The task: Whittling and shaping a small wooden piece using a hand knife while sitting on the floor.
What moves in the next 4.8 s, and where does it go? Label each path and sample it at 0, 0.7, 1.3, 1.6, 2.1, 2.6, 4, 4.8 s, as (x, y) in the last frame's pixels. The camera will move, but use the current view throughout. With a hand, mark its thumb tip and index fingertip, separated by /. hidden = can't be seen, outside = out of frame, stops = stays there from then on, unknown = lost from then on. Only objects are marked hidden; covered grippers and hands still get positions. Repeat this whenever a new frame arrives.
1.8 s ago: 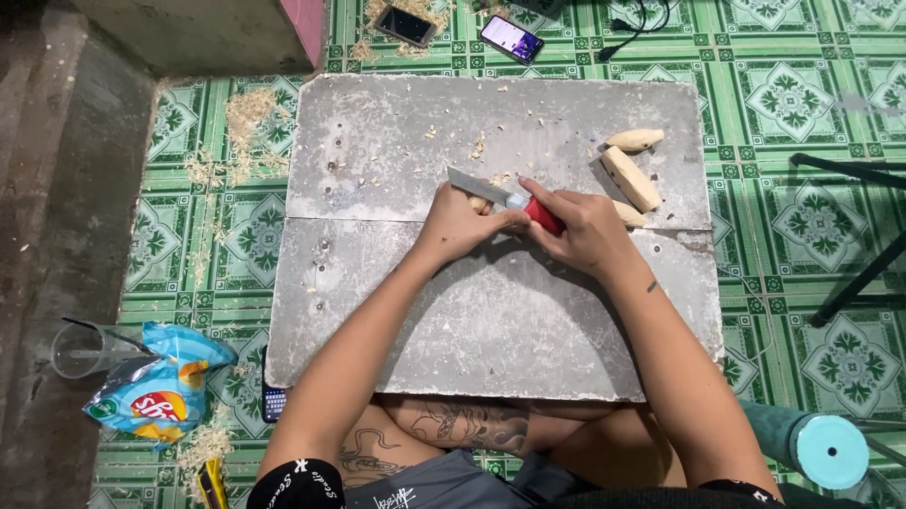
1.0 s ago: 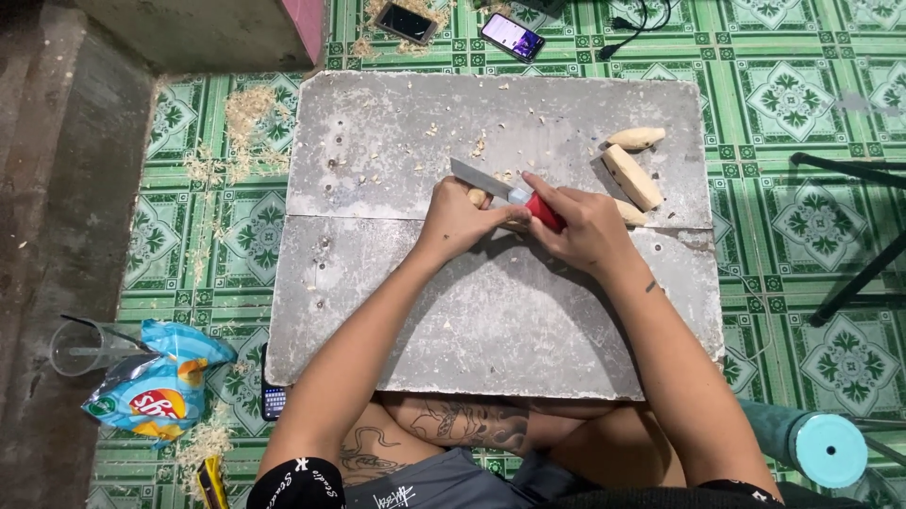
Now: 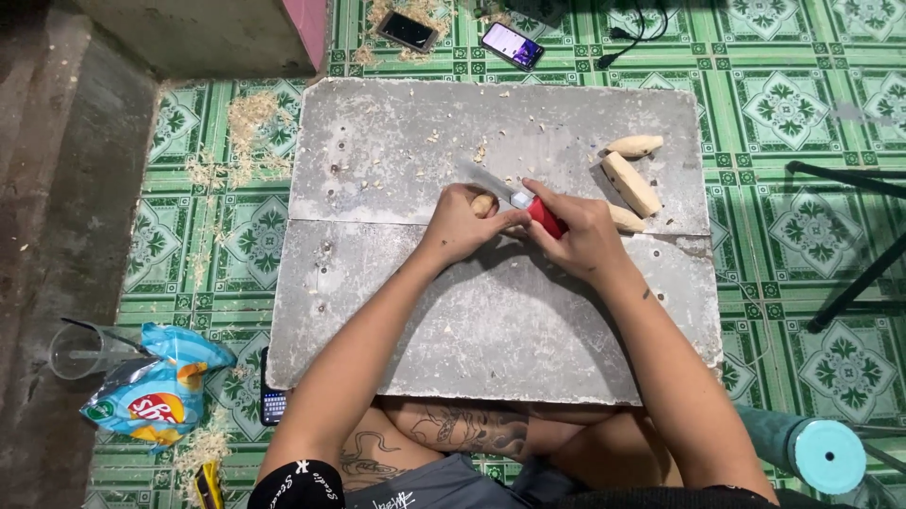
red-handled knife: (512, 195) (545, 168) (511, 204) (505, 219) (513, 196) (506, 221) stops
left hand: (527, 219)/(475, 231) (503, 199)/(512, 201) (520, 227)/(502, 225) (528, 241)/(495, 237) (523, 217)/(484, 232) (530, 240)/(494, 238) stops
right hand: (530, 224)/(526, 183) (546, 198)/(549, 162) (528, 230)/(523, 193) (528, 240)/(520, 202) (533, 225)/(530, 186) (529, 242)/(519, 205) stops

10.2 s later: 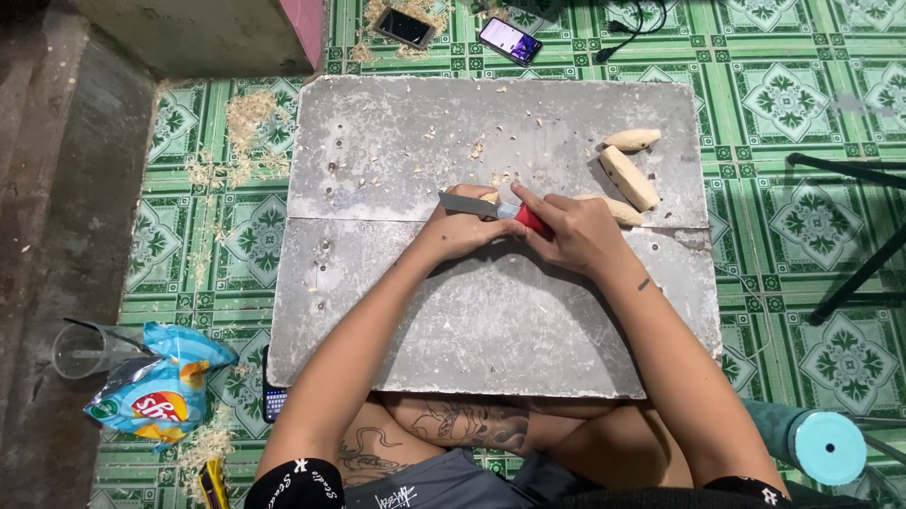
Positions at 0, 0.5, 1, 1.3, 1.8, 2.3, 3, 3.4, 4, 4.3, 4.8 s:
left hand: (527, 229)/(486, 227) (528, 236)/(494, 226) (528, 227)/(487, 229) (531, 222)/(491, 224) (524, 234)/(491, 231) (526, 227)/(484, 226) (524, 237)/(489, 226) (530, 233)/(511, 228) (529, 223)/(486, 230) stops

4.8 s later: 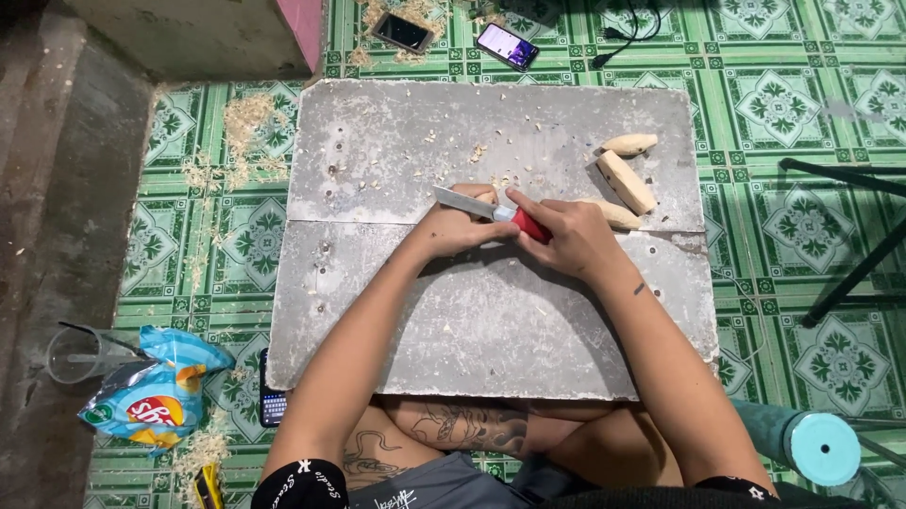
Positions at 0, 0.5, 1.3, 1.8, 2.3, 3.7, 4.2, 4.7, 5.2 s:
red-handled knife: (495, 212) (496, 208) (495, 214) (503, 195) (493, 217) (500, 202) (520, 180) (531, 177) (514, 195)
left hand: (522, 233)/(483, 226) (524, 229)/(481, 231) (524, 230)/(477, 228) (519, 221)/(470, 218) (522, 237)/(488, 233) (525, 219)/(481, 226) (519, 212)/(495, 212) (499, 196)/(501, 178) (507, 208)/(492, 222)
right hand: (519, 233)/(508, 194) (519, 230)/(510, 188) (519, 234)/(507, 194) (524, 222)/(515, 181) (515, 236)/(502, 199) (522, 226)/(515, 186) (530, 209)/(532, 168) (536, 204)/(539, 167) (528, 219)/(524, 182)

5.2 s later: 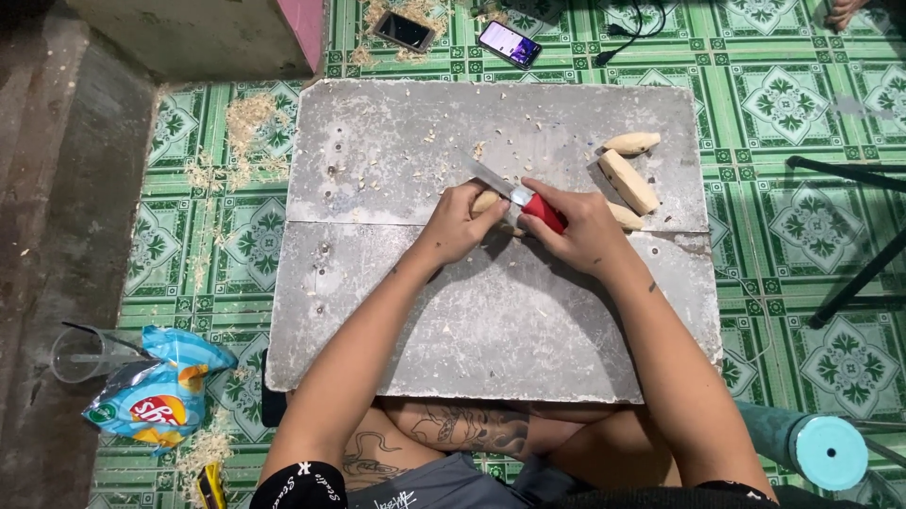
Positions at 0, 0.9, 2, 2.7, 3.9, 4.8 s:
red-handled knife: (514, 192) (497, 211) (500, 213) (519, 182) (504, 209) (514, 196)
left hand: (507, 206)/(492, 220) (518, 225)/(497, 224) (524, 231)/(500, 228) (514, 219)/(494, 219) (520, 230)/(500, 228) (510, 213)/(500, 224)
right hand: (528, 217)/(524, 180) (515, 235)/(508, 196) (519, 236)/(510, 196) (526, 211)/(528, 171) (521, 232)/(513, 196) (528, 220)/(523, 185)

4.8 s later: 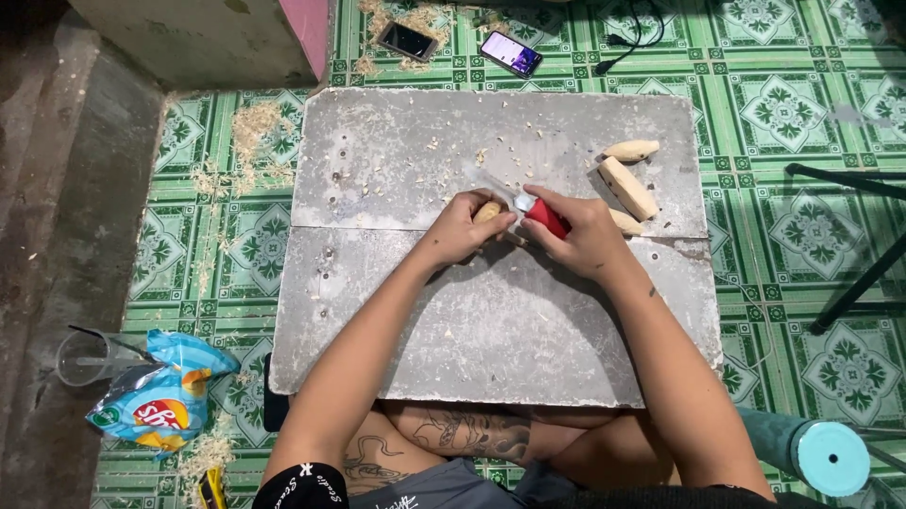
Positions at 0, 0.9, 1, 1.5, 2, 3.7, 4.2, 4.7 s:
red-handled knife: (517, 199) (513, 204) (509, 212) (506, 213) (523, 181) hidden hidden (575, 161)
small tapered wooden piece: (487, 213) (482, 211) (485, 217) (489, 214) hidden (507, 253) stops
black smartphone: (275, 396) (275, 396) (275, 396) (275, 396) (275, 396) (283, 376) (290, 376) (280, 377)
left hand: (513, 217)/(502, 227) (520, 222)/(479, 236) (525, 228)/(484, 239) (528, 227)/(488, 242) (518, 235)/(522, 212) (280, 391)/(271, 388) (296, 391)/(279, 391) (264, 392)/(262, 390)
right hand: (530, 223)/(525, 189) (530, 229)/(526, 193) (527, 237)/(520, 199) (527, 235)/(521, 198) (536, 211)/(539, 175) unknown

